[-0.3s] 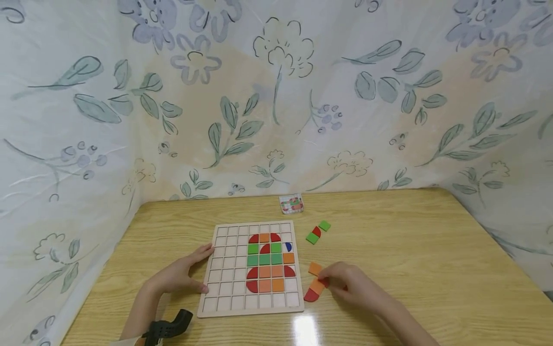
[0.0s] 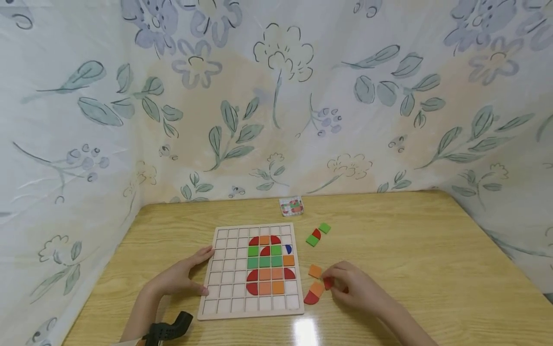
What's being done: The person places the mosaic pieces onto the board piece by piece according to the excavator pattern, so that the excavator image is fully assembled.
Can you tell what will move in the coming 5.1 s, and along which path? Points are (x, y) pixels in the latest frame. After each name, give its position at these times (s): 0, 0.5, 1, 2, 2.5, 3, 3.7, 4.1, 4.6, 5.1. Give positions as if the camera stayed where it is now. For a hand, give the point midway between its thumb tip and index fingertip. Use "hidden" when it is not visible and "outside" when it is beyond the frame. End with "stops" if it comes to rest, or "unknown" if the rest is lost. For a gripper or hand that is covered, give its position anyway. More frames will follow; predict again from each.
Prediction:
red quarter-circle tile: (328, 284) (330, 277) (300, 277) (289, 286) (289, 286) (289, 289) (291, 285) stops
right hand: (329, 287) (328, 283) (301, 279) (290, 290) (290, 292) (290, 296) (293, 289) (295, 280) (293, 280) (314, 247)

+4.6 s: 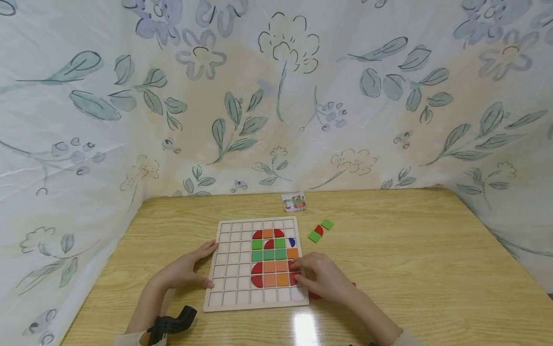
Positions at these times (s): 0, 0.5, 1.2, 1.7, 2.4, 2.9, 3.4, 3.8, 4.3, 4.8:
green square tile: (327, 224) (327, 224) (327, 225) (328, 221) (307, 227) (282, 231) (248, 245) (245, 246) (242, 246) (235, 244)
right hand: (294, 275) (316, 243) (328, 225) (329, 224) (308, 228) (281, 234) (248, 246) (245, 248) (242, 248) (234, 246)

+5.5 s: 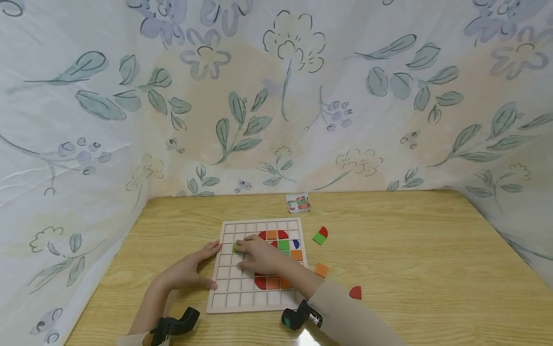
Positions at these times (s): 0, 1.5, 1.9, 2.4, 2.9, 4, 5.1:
orange square tile: (321, 270) (320, 269) (320, 269) (313, 257) (276, 247) (248, 246) (248, 245)
right hand: (236, 257) (319, 271) (318, 272) (312, 260) (275, 249) (246, 249) (314, 222)

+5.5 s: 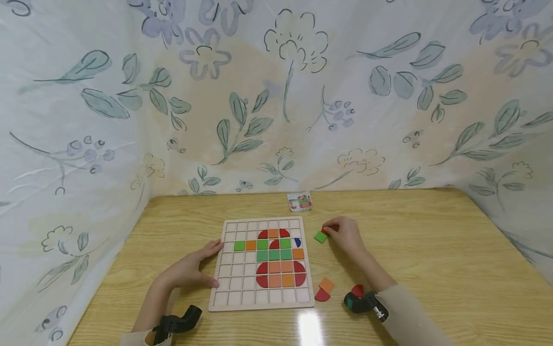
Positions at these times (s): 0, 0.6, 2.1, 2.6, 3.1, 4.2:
red quarter-circle tile: (325, 231) (324, 227) (311, 224) (253, 242) (226, 249) (226, 250)
right hand: (326, 228) (326, 229) (309, 227) (252, 244) (225, 251) (228, 254)

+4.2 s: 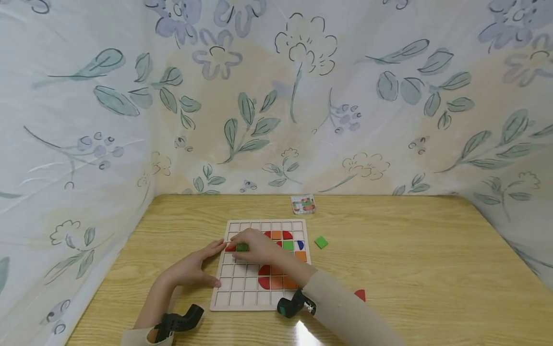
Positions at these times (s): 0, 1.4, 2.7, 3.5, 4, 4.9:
green square tile: (321, 242) (322, 242) (269, 244) (231, 258) stops
right hand: (231, 252) (321, 242) (265, 247) (229, 262) (230, 265) (313, 260)

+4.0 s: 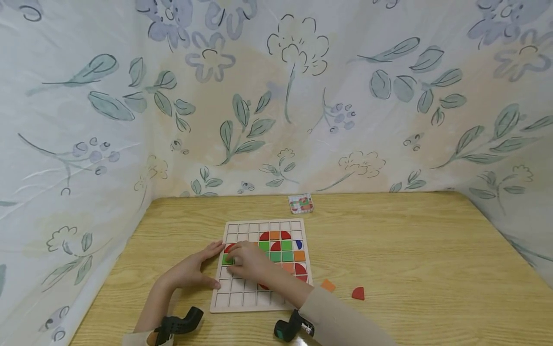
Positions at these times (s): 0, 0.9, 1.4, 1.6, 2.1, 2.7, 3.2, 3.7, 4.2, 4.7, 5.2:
orange square tile: (328, 285) (328, 285) (328, 285) (328, 285) (329, 288) (324, 279) (273, 271) (230, 272) stops
right hand: (229, 266) (311, 260) (348, 277) (341, 283) (331, 288) (326, 282) (273, 276) (232, 275) (227, 276) (231, 275) (275, 264)

